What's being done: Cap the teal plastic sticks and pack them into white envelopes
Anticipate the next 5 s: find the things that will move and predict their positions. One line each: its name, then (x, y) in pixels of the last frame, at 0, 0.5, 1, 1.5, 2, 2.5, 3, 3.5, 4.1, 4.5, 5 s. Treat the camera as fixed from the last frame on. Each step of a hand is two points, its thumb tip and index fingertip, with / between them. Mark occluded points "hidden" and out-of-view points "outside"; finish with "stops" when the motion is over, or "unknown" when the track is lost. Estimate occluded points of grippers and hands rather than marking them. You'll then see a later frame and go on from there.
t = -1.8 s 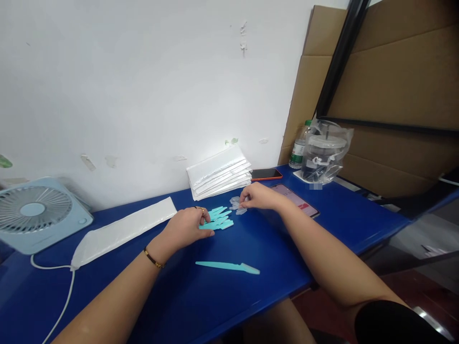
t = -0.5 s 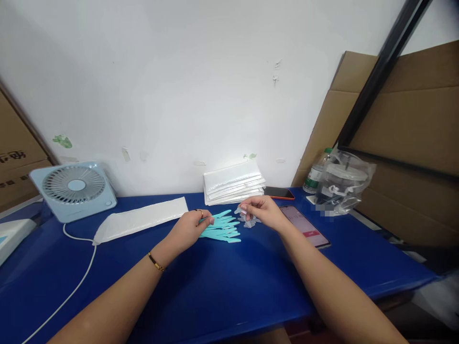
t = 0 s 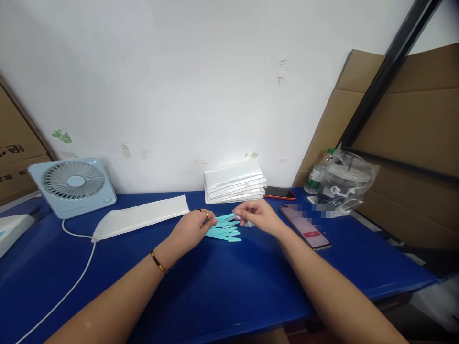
bunch of teal plastic sticks: (223, 229) (223, 227) (227, 242) (220, 247) stops
teal plastic stick: (219, 219) (227, 202) (217, 219) (217, 219) hidden hidden hidden hidden hidden hidden hidden
left hand: (216, 219)/(211, 229) (222, 227)/(221, 211) (235, 254)/(236, 234) (228, 232)/(226, 235) (215, 218)/(214, 222) (213, 217)/(211, 225) (211, 215)/(211, 228) (211, 219)/(209, 223) (218, 233)/(215, 237) (213, 225)/(211, 230) (214, 225)/(214, 224)
right hand: (236, 213)/(233, 214) (243, 204)/(242, 202) (239, 214)/(236, 213) (247, 219)/(246, 220) (244, 215)/(240, 213) (242, 218)/(237, 216) (242, 211)/(238, 212) (239, 217)/(234, 216) (244, 220)/(242, 220) (244, 219)/(242, 222) (243, 216)/(239, 218)

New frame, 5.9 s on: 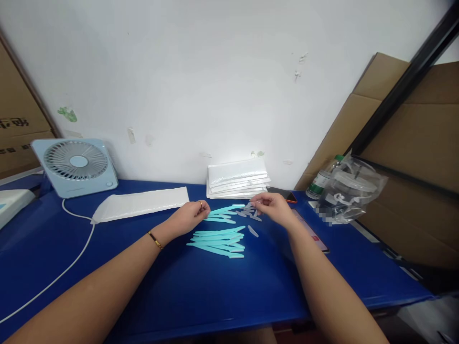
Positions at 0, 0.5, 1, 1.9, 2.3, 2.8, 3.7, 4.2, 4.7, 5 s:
left hand: (209, 211)/(207, 217) (209, 210)/(207, 215) (210, 216)/(209, 214) (214, 225)/(210, 230) (212, 220)/(210, 224) (214, 228)/(212, 232) (213, 226)/(210, 230) (214, 222)/(212, 223) (216, 228)/(211, 234) (216, 217)/(212, 224)
right hand: (253, 204)/(251, 202) (248, 198)/(250, 204) (252, 231)/(254, 226) (252, 228)/(247, 228) (241, 222)/(236, 221) (259, 219)/(257, 219) (246, 230)/(243, 231) (256, 209)/(252, 210) (263, 218)/(260, 215) (263, 216)/(259, 214)

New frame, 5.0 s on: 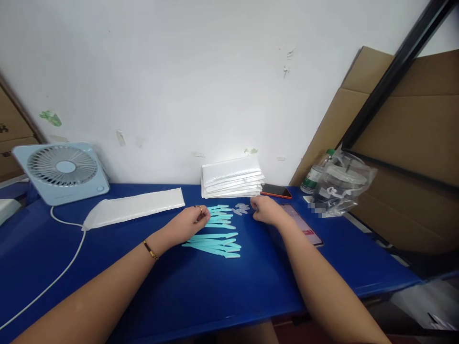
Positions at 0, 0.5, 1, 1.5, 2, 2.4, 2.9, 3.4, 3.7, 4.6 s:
left hand: (210, 217)/(207, 224) (207, 212)/(205, 217) (208, 215)/(208, 219) (212, 236)/(214, 236) (209, 232)/(209, 236) (207, 221)/(208, 224) (210, 217)/(209, 222) (212, 229)/(212, 225) (213, 237)/(213, 240) (209, 226)/(210, 231)
right hand: (258, 214)/(255, 212) (238, 212)/(240, 209) (229, 219)/(230, 215) (239, 212)/(237, 210) (242, 206)/(240, 204) (242, 202)/(240, 202) (233, 210)/(231, 210) (247, 211)/(244, 211) (246, 212)/(244, 212) (237, 226)/(237, 226)

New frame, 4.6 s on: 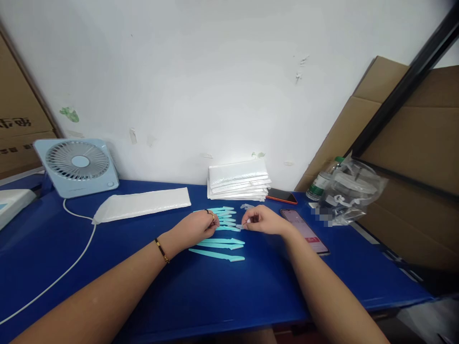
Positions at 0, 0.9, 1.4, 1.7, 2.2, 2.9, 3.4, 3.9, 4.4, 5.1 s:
teal plastic stick: (217, 255) (217, 255) (217, 255) (217, 255) (217, 255) (217, 255) (217, 255) (217, 255) (217, 255) (216, 220)
teal plastic stick: hidden hidden (219, 242) (219, 242) (219, 242) (221, 242) (218, 213) (222, 214) hidden hidden
small clear plastic cap: hidden hidden (244, 205) (244, 205) (244, 205) (244, 205) (244, 205) (244, 206) (244, 206) (241, 215)
small clear plastic cap: hidden hidden (249, 205) (249, 205) (249, 205) (250, 206) (243, 204) (237, 211) hidden hidden
left hand: (215, 227)/(216, 232) (221, 240)/(220, 239) (218, 233)/(215, 237) (214, 223)/(212, 228) (215, 224)/(213, 228) (221, 241)/(216, 241) (217, 213)/(216, 220) (219, 213)/(218, 224) (222, 235)/(223, 227) (215, 225)/(215, 230)
right hand: (243, 229)/(242, 228) (254, 210)/(251, 210) (253, 221)/(251, 219) (249, 225)/(248, 223) (239, 230)/(238, 229) (253, 209)/(251, 210) (250, 205)/(247, 205) (242, 213)/(236, 211) (250, 209)/(242, 206) (246, 217)/(242, 216)

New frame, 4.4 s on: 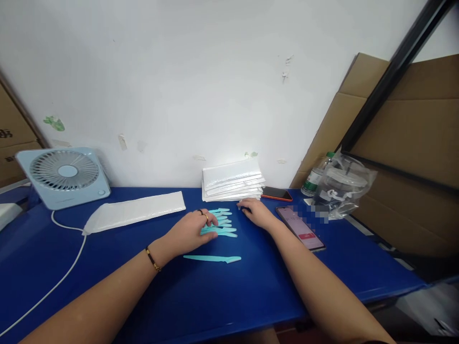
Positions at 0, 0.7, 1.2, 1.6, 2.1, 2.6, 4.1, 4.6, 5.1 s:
bunch of teal plastic sticks: (219, 223) (219, 223) (219, 223) (214, 223) (217, 229) (226, 228) (216, 233) (213, 225) (219, 242)
teal plastic stick: (212, 258) (211, 222) (216, 223) hidden hidden hidden hidden hidden hidden
small clear plastic cap: (240, 206) (235, 216) (229, 223) hidden hidden hidden hidden hidden hidden
left hand: (217, 237)/(218, 229) (210, 227)/(210, 233) (213, 226)/(212, 231) (211, 234)/(208, 212) (208, 235)/(211, 229) (228, 231)/(228, 231) (208, 218)/(214, 211) (228, 217)/(223, 229) unknown
right hand: (245, 209)/(238, 207) (241, 218)/(237, 217) (229, 225)/(226, 225) (225, 241)/(220, 206) (226, 236)/(222, 228) (226, 221)/(215, 210) (213, 242)/(215, 241) (207, 254)/(205, 229) (213, 221)/(207, 193)

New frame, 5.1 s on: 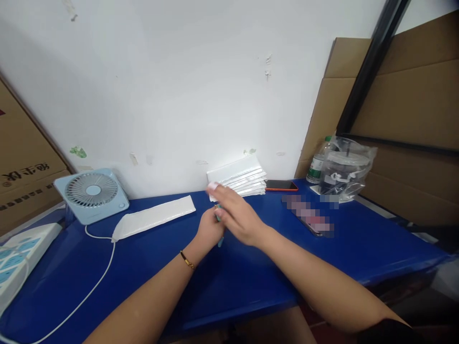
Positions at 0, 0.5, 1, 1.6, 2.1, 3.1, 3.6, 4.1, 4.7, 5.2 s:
white padded envelope: (154, 217) (154, 217) (156, 216) (194, 231) (194, 231) (180, 226) (171, 245) (187, 241) (196, 240) (194, 239)
bunch of teal plastic sticks: (219, 226) (214, 221) (228, 203) (240, 190) (238, 198) (242, 198) (233, 215) (227, 225) (238, 227) (231, 231)
right hand: (217, 213)/(208, 190) (209, 250)/(212, 244) (223, 219)/(232, 218) (234, 205)/(241, 206) (241, 207)/(242, 205) (247, 206)/(249, 204) (243, 221)/(242, 218) (234, 222)/(228, 218) (243, 191)/(234, 196) (234, 203)/(224, 205)

